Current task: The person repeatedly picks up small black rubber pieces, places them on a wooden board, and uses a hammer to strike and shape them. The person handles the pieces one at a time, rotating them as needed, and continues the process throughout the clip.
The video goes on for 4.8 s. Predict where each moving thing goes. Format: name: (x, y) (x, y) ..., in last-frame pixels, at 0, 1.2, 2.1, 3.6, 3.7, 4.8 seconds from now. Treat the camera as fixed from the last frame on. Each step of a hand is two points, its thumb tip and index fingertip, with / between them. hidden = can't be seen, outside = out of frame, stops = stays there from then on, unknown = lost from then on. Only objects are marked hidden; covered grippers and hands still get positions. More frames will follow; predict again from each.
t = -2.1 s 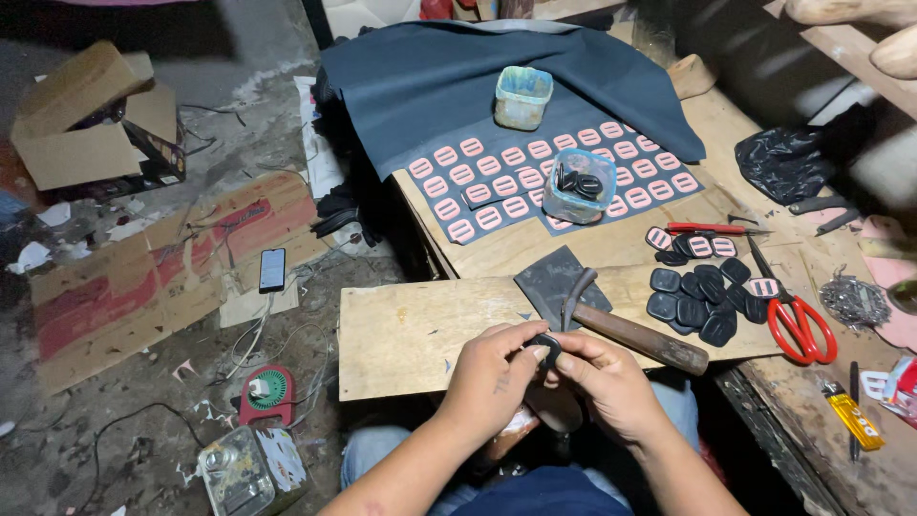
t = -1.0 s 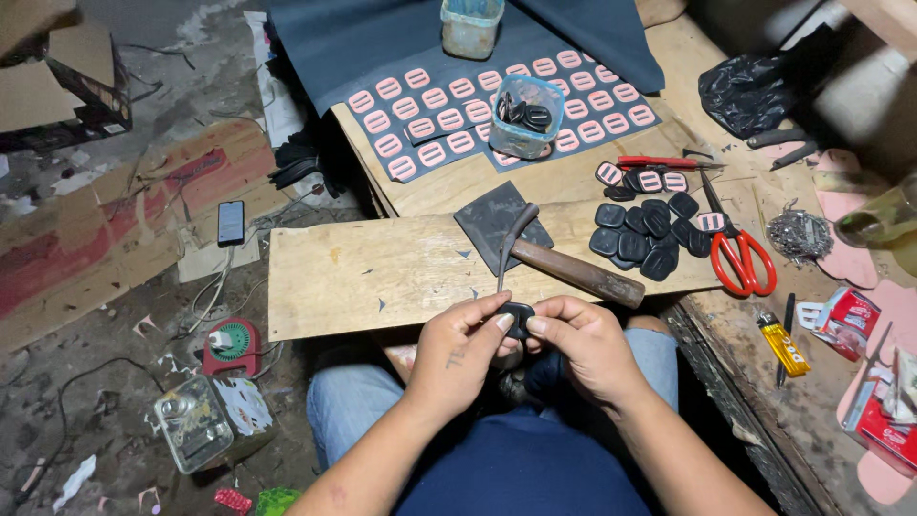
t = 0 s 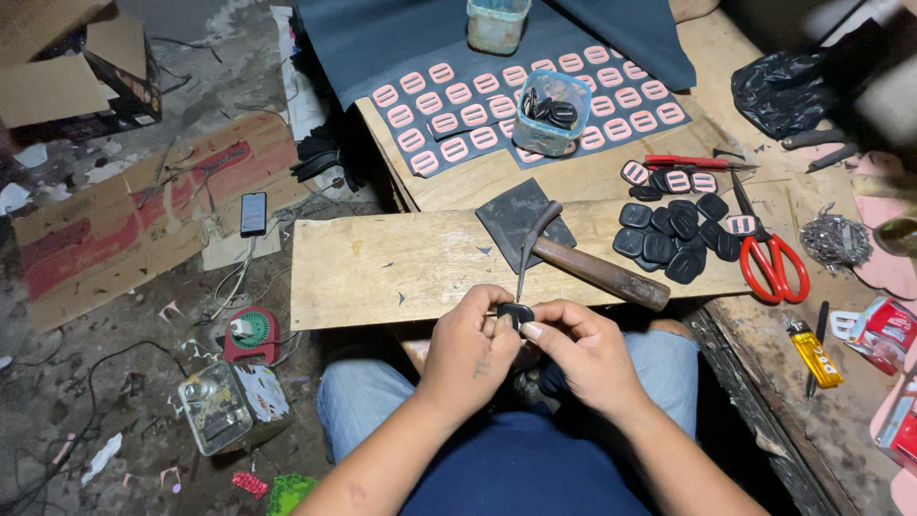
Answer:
wooden-handled hammer: (573, 262) (573, 262) (573, 250) (595, 304) (595, 305) (538, 302)
black buckle piece with pink back: (514, 317) (524, 316) (482, 286) (521, 322) (522, 323) (491, 303)
left hand: (506, 321)/(506, 304) (507, 320)/(518, 310) (469, 288)/(473, 278) (500, 318)/(506, 308) (501, 321)/(507, 311) (500, 320)/(488, 290)
right hand: (533, 332)/(528, 323) (532, 326)/(540, 303) (571, 283)/(597, 260) (547, 318)/(545, 315) (546, 321)/(544, 320) (543, 335)/(531, 295)

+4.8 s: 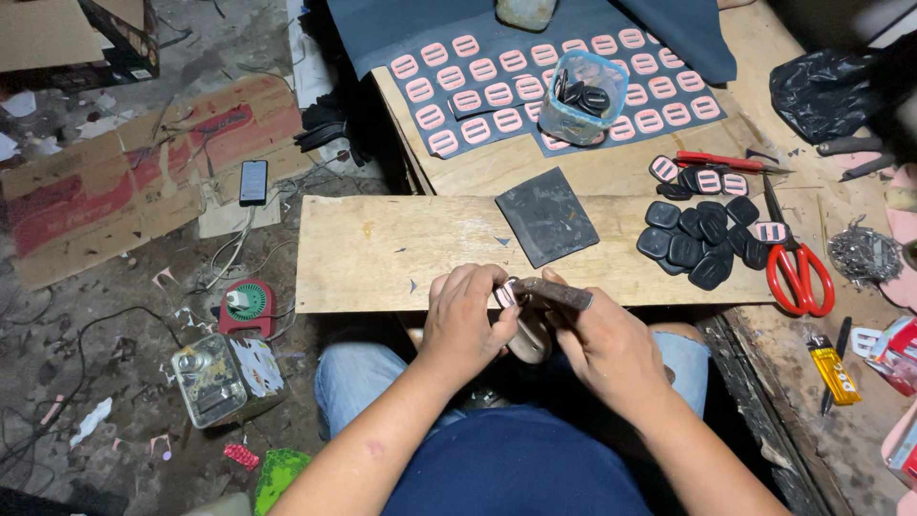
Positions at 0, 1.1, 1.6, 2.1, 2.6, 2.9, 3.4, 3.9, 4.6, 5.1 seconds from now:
wooden-handled hammer: (556, 297) (553, 311) (564, 302) (576, 291) (566, 291) (552, 286) (575, 285) (627, 320) (582, 363) (583, 370)
black buckle piece with pink back: (506, 294) (513, 297) (512, 298) (516, 297) (519, 300) (517, 301) (517, 298) (509, 283) (533, 307) (526, 303)
left hand: (513, 312)/(504, 281) (511, 317)/(508, 285) (517, 319)/(509, 284) (517, 315)/(510, 278) (520, 317)/(511, 280) (519, 317)/(509, 275) (517, 321)/(499, 257) (506, 285)/(511, 274) (530, 310)/(539, 296) (516, 303)/(523, 286)
right hand: (558, 330)/(549, 289) (558, 341)/(543, 291) (554, 331)/(546, 299) (568, 318)/(563, 288) (555, 315)/(553, 282) (548, 321)/(546, 289) (566, 314)/(562, 288) (590, 335)/(602, 314) (564, 371)/(551, 332) (568, 371)/(558, 334)

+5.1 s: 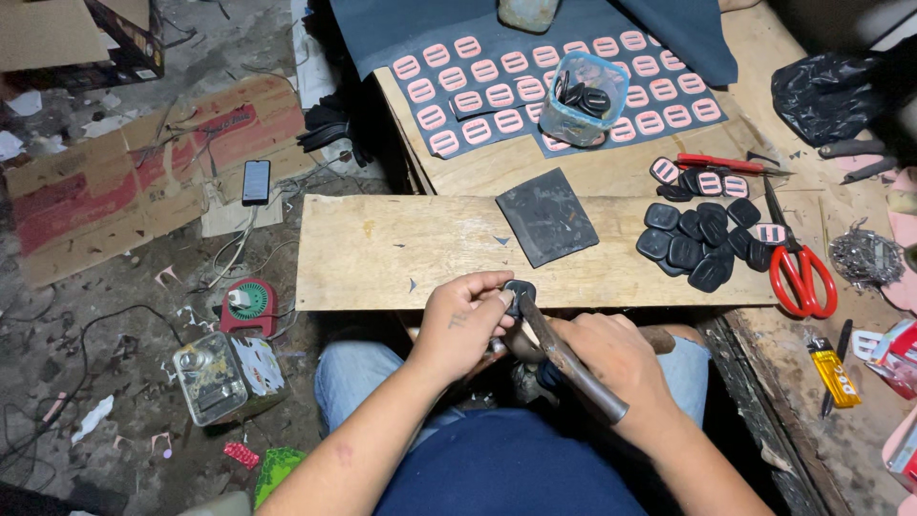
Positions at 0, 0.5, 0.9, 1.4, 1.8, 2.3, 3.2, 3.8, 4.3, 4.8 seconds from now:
wooden-handled hammer: (572, 363) (574, 355) (585, 353) (567, 371) (567, 369) (557, 369) (568, 286) (576, 290) (546, 286) (573, 301)
black buckle piece with pink back: (517, 297) (530, 306) (517, 308) (524, 313) (519, 303) (530, 315) (511, 288) (511, 287) (503, 290) (519, 296)
left hand: (507, 297)/(515, 280) (516, 309)/(525, 294) (515, 314)/(520, 299) (525, 321)/(531, 312) (504, 307)/(515, 294) (510, 318)/(528, 301) (509, 309)/(505, 277) (507, 306)/(503, 274) (507, 309)/(499, 273) (514, 315)/(506, 280)
right hand: (557, 363)/(547, 326) (548, 366)/(539, 336) (556, 359)/(550, 340) (550, 362)/(545, 335) (544, 374)/(546, 348) (540, 358)/(540, 339) (549, 307)/(546, 271) (560, 313)/(553, 278) (532, 303)/(531, 265) (556, 320)/(554, 285)

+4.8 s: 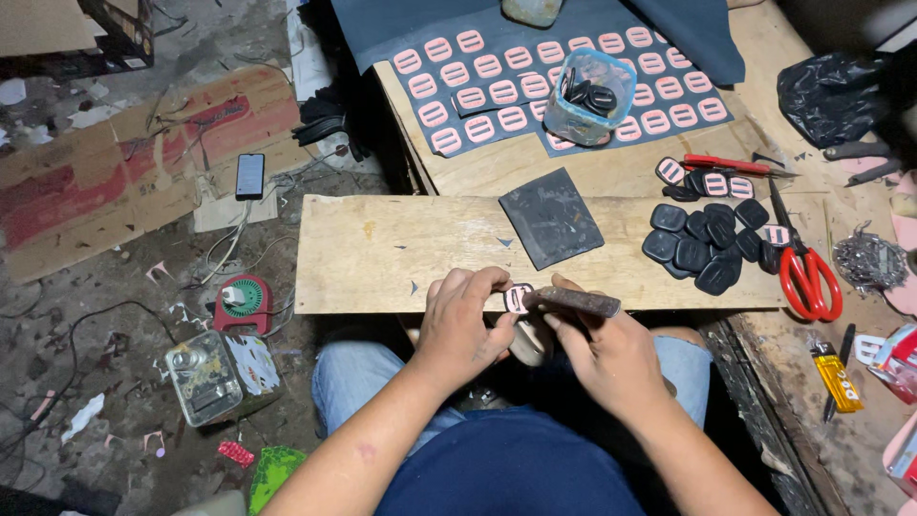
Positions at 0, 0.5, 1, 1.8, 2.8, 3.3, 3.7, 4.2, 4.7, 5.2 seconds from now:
wooden-handled hammer: (573, 304) (544, 303) (557, 300) (568, 297) (586, 296) (591, 287) (585, 285) (580, 319) (570, 343) (569, 360)
black buckle piece with pink back: (519, 298) (508, 298) (513, 293) (519, 293) (524, 293) (527, 288) (504, 286) (514, 300) (522, 309) (522, 306)
left hand: (513, 317)/(506, 281) (506, 319)/(496, 272) (514, 314)/(503, 272) (514, 316)/(506, 278) (517, 319)/(518, 294) (521, 308)/(522, 290) (489, 295)/(492, 273) (503, 302)/(509, 288) (505, 314)/(514, 300) (506, 311)/(513, 297)
right hand: (556, 323)/(554, 287) (532, 316)/(528, 272) (547, 316)/(544, 273) (556, 323)/(544, 283) (569, 316)/(567, 269) (577, 301)/(582, 260) (572, 300)/(596, 272) (550, 333)/(555, 319) (543, 347)/(550, 326) (544, 357)/(553, 336)

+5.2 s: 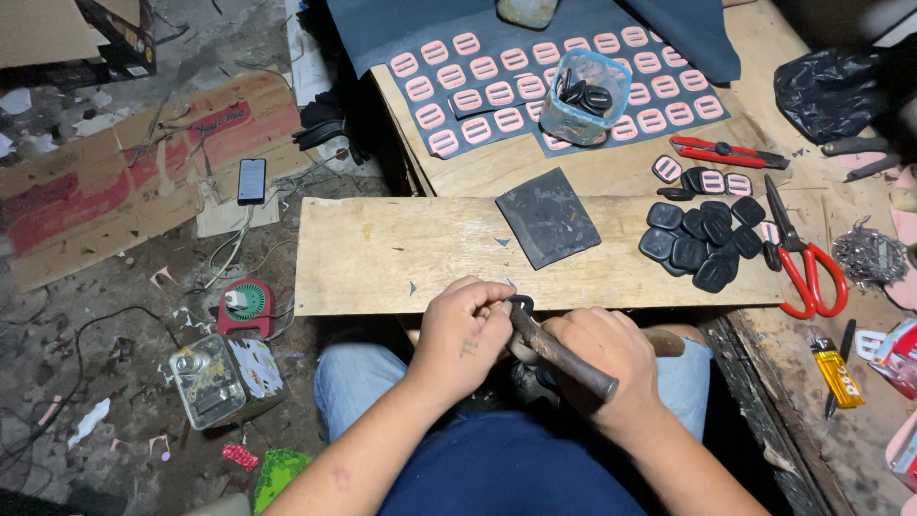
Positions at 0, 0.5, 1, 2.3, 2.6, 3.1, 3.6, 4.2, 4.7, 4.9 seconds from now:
wooden-handled hammer: (566, 358) (579, 367) (619, 326) (612, 364) (582, 360) (584, 366) (584, 365) (556, 382) (596, 301) (578, 296)
black buckle piece with pink back: (520, 305) (512, 302) (544, 303) (525, 298) (535, 318) (541, 333) (539, 324) (522, 317) (516, 293) (512, 293)
left hand: (505, 311)/(511, 297) (501, 301)/(511, 291) (529, 326)/(523, 291) (510, 315)/(506, 286) (528, 339)/(518, 300) (537, 354)/(537, 327) (534, 351)/(533, 321) (523, 330)/(512, 315) (495, 295)/(503, 280) (512, 314)/(500, 266)
right hand: (542, 356)/(550, 335) (546, 343)/(567, 329) (569, 325)/(561, 303) (563, 352)/(565, 331) (553, 352)/(556, 324) (554, 366)/(563, 337) (548, 361)/(563, 334) (536, 374)/(546, 350) (582, 317)/(590, 278) (561, 316)/(561, 287)

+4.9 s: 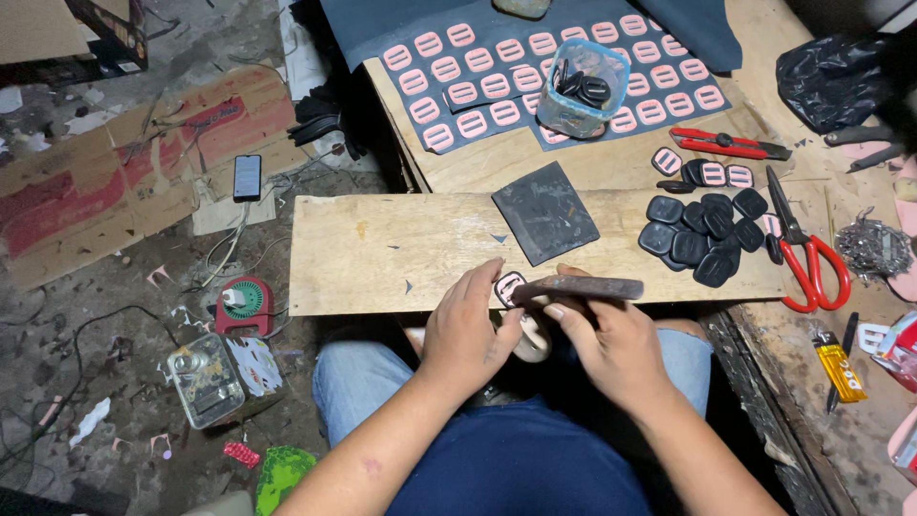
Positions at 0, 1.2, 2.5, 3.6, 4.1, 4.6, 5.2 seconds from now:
wooden-handled hammer: (576, 292) (582, 293) (584, 261) stops
black buckle piece with pink back: (510, 290) (517, 288) (502, 279) (582, 90) hidden hidden hidden
black rounded rubber piece: hidden hidden hidden hidden hidden (593, 291) (536, 308)
left hand: (509, 311)/(497, 263) (515, 314)/(513, 295) (488, 285)/(491, 278) (504, 261)/(495, 253) (505, 262)/(494, 253) (540, 302)/(541, 277) (531, 326)/(534, 301)
right hand: (560, 313)/(559, 283) (565, 308)/(566, 271) (551, 264)/(549, 227) (628, 102)/(626, 92) (667, 262)/(693, 230) (613, 295)/(611, 279) (544, 325)/(544, 301)

